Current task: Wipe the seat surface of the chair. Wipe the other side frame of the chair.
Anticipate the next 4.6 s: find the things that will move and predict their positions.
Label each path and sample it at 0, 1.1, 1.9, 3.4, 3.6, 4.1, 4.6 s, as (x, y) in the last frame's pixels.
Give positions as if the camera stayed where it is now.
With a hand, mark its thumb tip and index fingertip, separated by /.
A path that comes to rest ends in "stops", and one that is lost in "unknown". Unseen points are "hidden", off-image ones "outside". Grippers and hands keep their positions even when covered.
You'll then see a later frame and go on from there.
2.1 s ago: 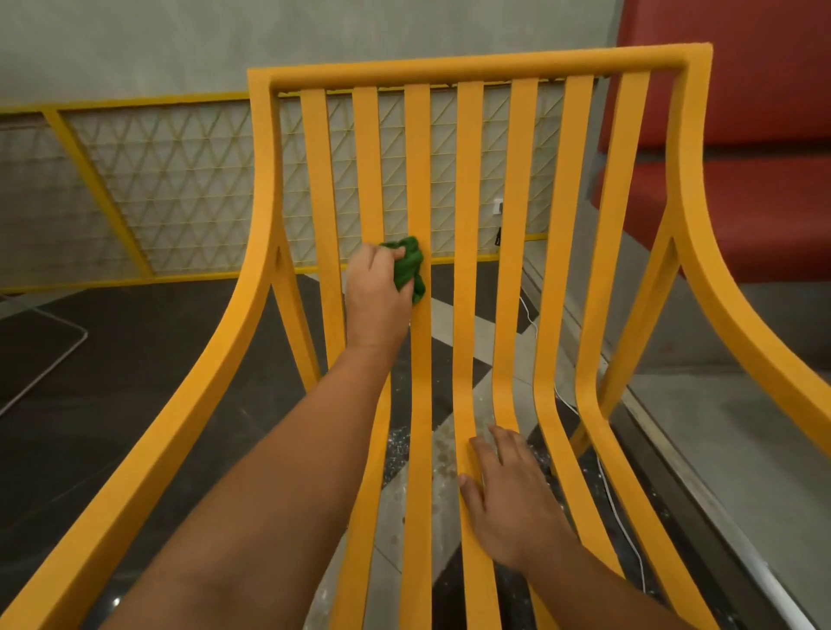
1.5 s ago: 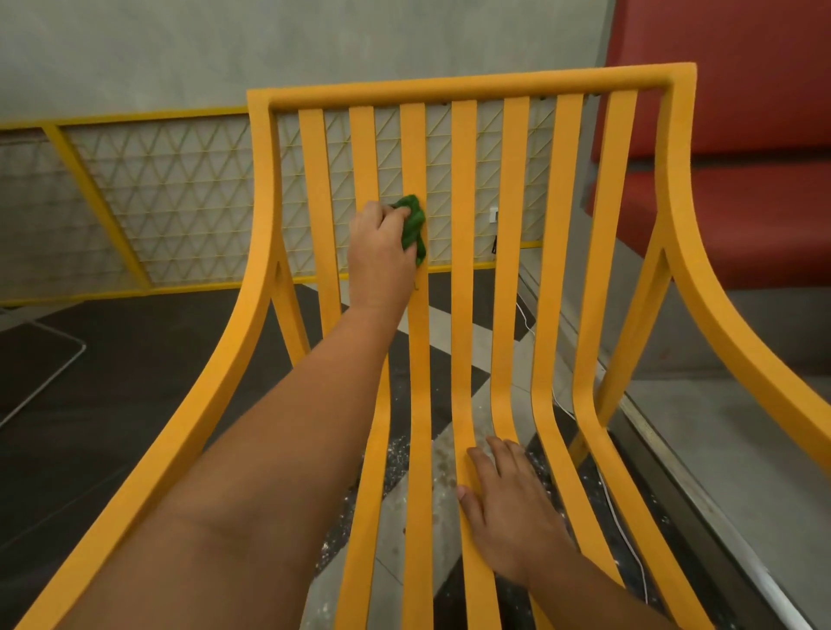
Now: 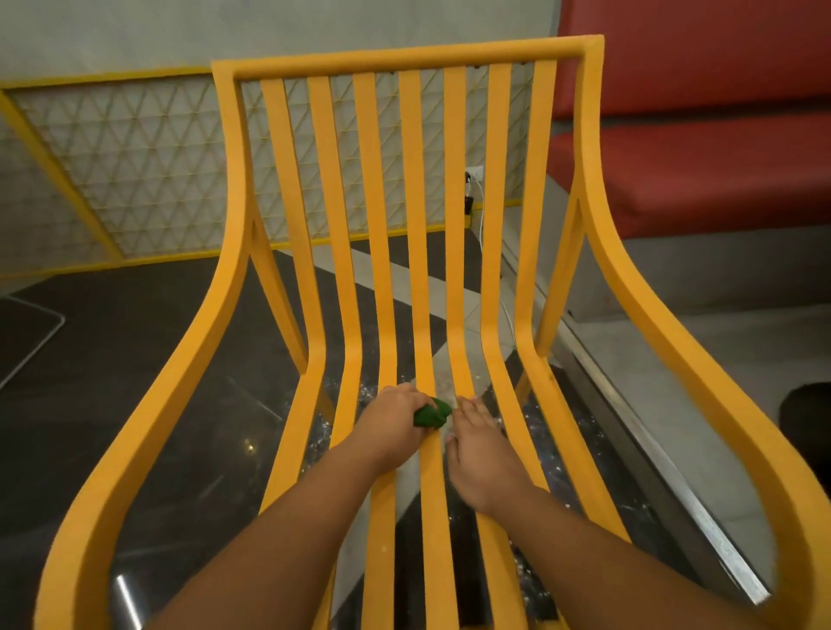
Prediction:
green cleaning cloth: (431, 413) (444, 540) (379, 527) (616, 447) (738, 441) (698, 399) (682, 393)
left hand: (429, 421)/(433, 406) (446, 553)/(452, 530) (387, 517)/(392, 496) (628, 432)/(617, 411) (752, 427)/(740, 400) (710, 394)/(702, 366) (692, 384)/(682, 362)
right hand: (451, 427)/(455, 396) (481, 508)/(465, 454) (447, 517)/(444, 471) (763, 352)/(721, 323) (782, 373)/(751, 390) (771, 391)/(764, 447) (768, 393)/(746, 439)

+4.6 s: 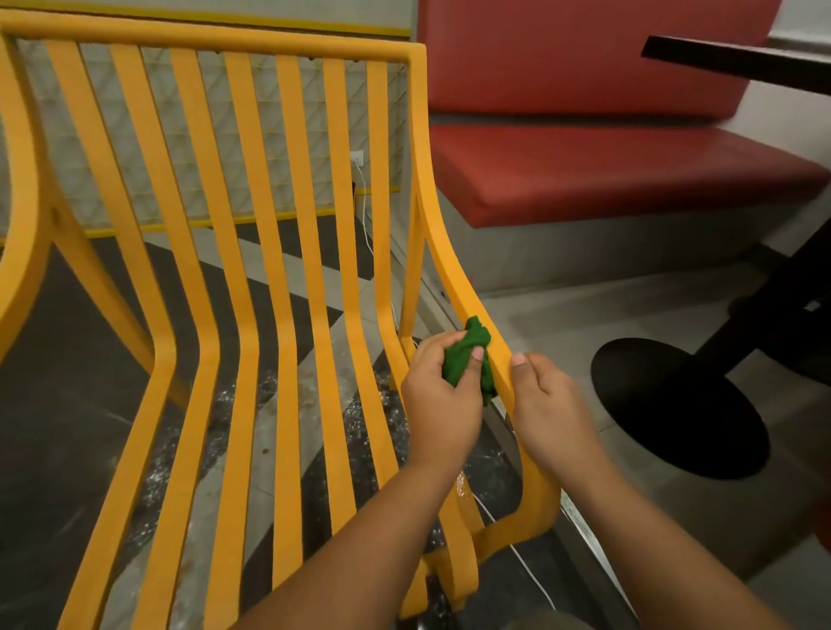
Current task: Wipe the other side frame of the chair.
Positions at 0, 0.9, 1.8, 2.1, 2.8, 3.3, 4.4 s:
green cleaning cloth: (469, 356) (438, 281) (498, 329) (512, 349) (525, 358) (526, 361) (532, 494)
left hand: (475, 348)/(469, 332) (442, 274)/(441, 261) (494, 335)/(504, 325) (512, 349)/(516, 336) (522, 354)/(531, 335) (521, 360)/(526, 338) (535, 504)/(533, 481)
right hand: (517, 350)/(508, 386) (523, 350)/(509, 381) (565, 376)/(515, 392) (571, 380)/(510, 405) (576, 381)/(509, 407) (575, 382)/(506, 412) (538, 461)/(526, 453)

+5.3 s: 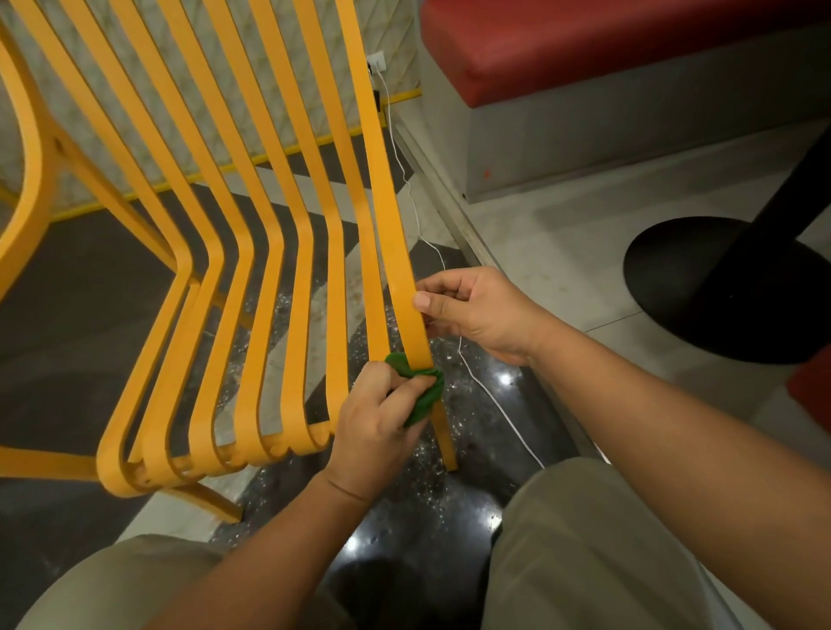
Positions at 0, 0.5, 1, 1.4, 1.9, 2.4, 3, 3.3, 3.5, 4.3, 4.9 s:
green cleaning cloth: (417, 388) (475, 385) (455, 383) (444, 389) (446, 399) (445, 410) (447, 427) (445, 423) (448, 428) (447, 402) (444, 394)
left hand: (425, 395)/(420, 372) (494, 400)/(481, 359) (414, 320)/(425, 319) (409, 334)/(426, 318) (409, 333)/(426, 324) (412, 329)/(427, 318) (409, 332)/(426, 321) (410, 332)/(425, 325) (410, 333)/(426, 325) (413, 335)/(427, 326) (412, 355)/(424, 346)
right hand: (416, 303)/(405, 301) (487, 349)/(444, 363) (429, 405)/(453, 362) (433, 399)/(452, 363) (433, 404)/(447, 388) (431, 419)/(448, 403) (438, 435)/(450, 420) (438, 428)/(449, 414) (439, 437)/(450, 423) (434, 414)/(446, 393) (436, 398)/(431, 374)

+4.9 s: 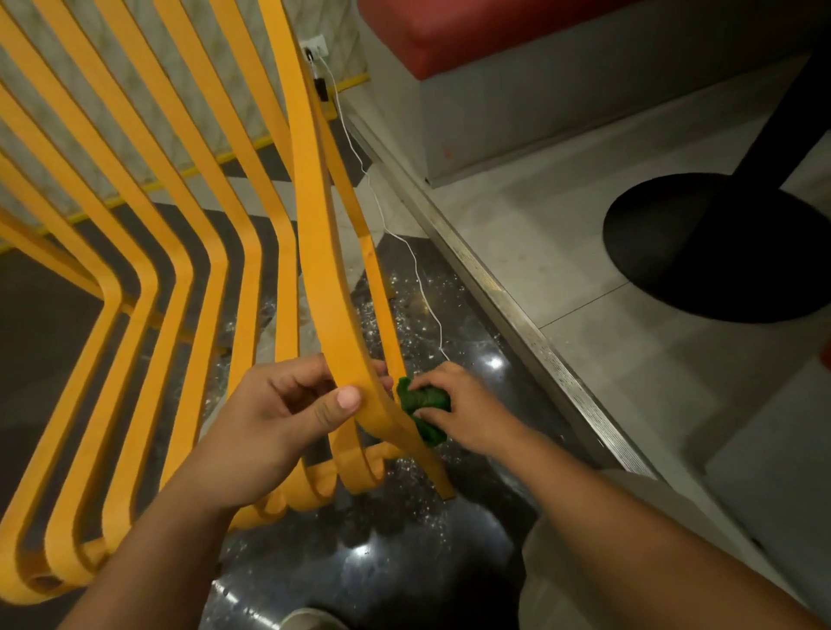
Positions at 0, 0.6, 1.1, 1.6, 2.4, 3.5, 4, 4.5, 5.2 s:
green cleaning cloth: (423, 408) (406, 398) (398, 380) (399, 377) (405, 395) (404, 377) (396, 349) (392, 341) (383, 307)
left hand: (359, 388)/(380, 368) (332, 352)/(365, 355) (317, 234)/(337, 206) (318, 229)/(344, 202) (317, 232)/(346, 204) (320, 232)/(347, 206) (321, 234)/(348, 207) (317, 193)/(336, 168) (313, 191)/(335, 164)
right hand: (415, 413)/(405, 386) (398, 404)/(397, 383) (386, 386)/(386, 374) (389, 377)/(393, 366) (392, 394)/(390, 379) (390, 375)/(389, 359) (387, 346)/(388, 332) (389, 334)/(386, 323) (377, 296)/(381, 292)

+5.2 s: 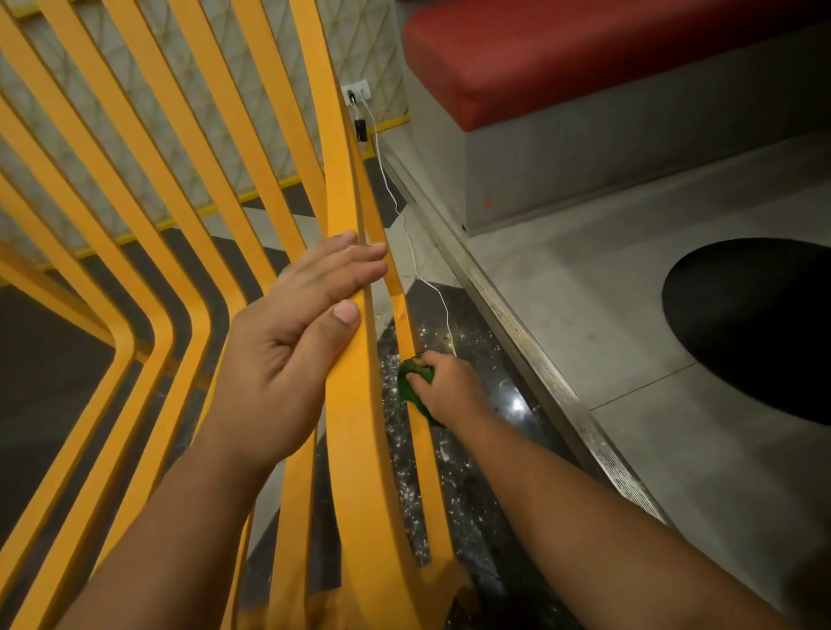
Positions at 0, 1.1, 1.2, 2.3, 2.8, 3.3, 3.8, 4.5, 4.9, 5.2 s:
green cleaning cloth: (414, 386) (411, 389) (426, 401) (396, 404) (399, 413) (423, 396) (407, 353) (412, 363) (405, 352) (409, 368)
left hand: (350, 301)/(378, 260) (347, 297)/(382, 266) (347, 299)/(381, 265) (353, 297)/(380, 252) (352, 293)/(381, 255) (338, 259)/(362, 225) stops
right hand: (408, 373)/(413, 367) (410, 378)/(413, 374) (416, 381)/(419, 383) (374, 366)/(363, 366) (373, 379)/(372, 389) (408, 385)/(411, 373) (403, 346)/(412, 346) (401, 362)/(410, 362) (402, 345)/(410, 343) (405, 361)/(412, 360)

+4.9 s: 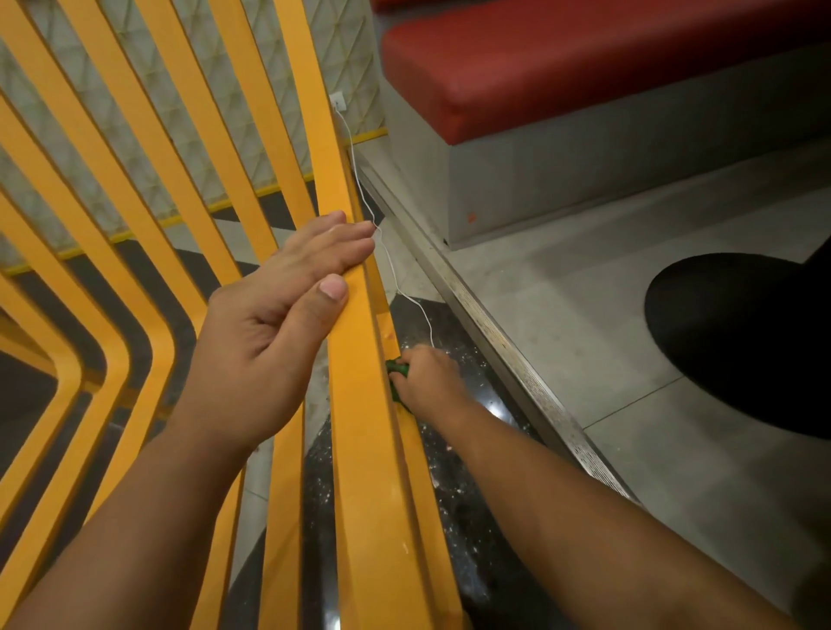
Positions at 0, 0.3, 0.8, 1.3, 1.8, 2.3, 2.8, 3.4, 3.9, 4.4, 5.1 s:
green cleaning cloth: (396, 377) (400, 394) (394, 380) (398, 375) (397, 367) (398, 365) (395, 352) (385, 329) (383, 327) (383, 328) (387, 333)
right hand: (392, 369)/(400, 367) (396, 387)/(403, 385) (391, 372)/(401, 374) (393, 370)/(401, 370) (394, 371)/(398, 364) (396, 361)/(400, 355) (388, 350)/(397, 346) (384, 325)/(388, 321) (384, 320)/(385, 316) (384, 324)/(382, 317) (385, 329)/(383, 321)

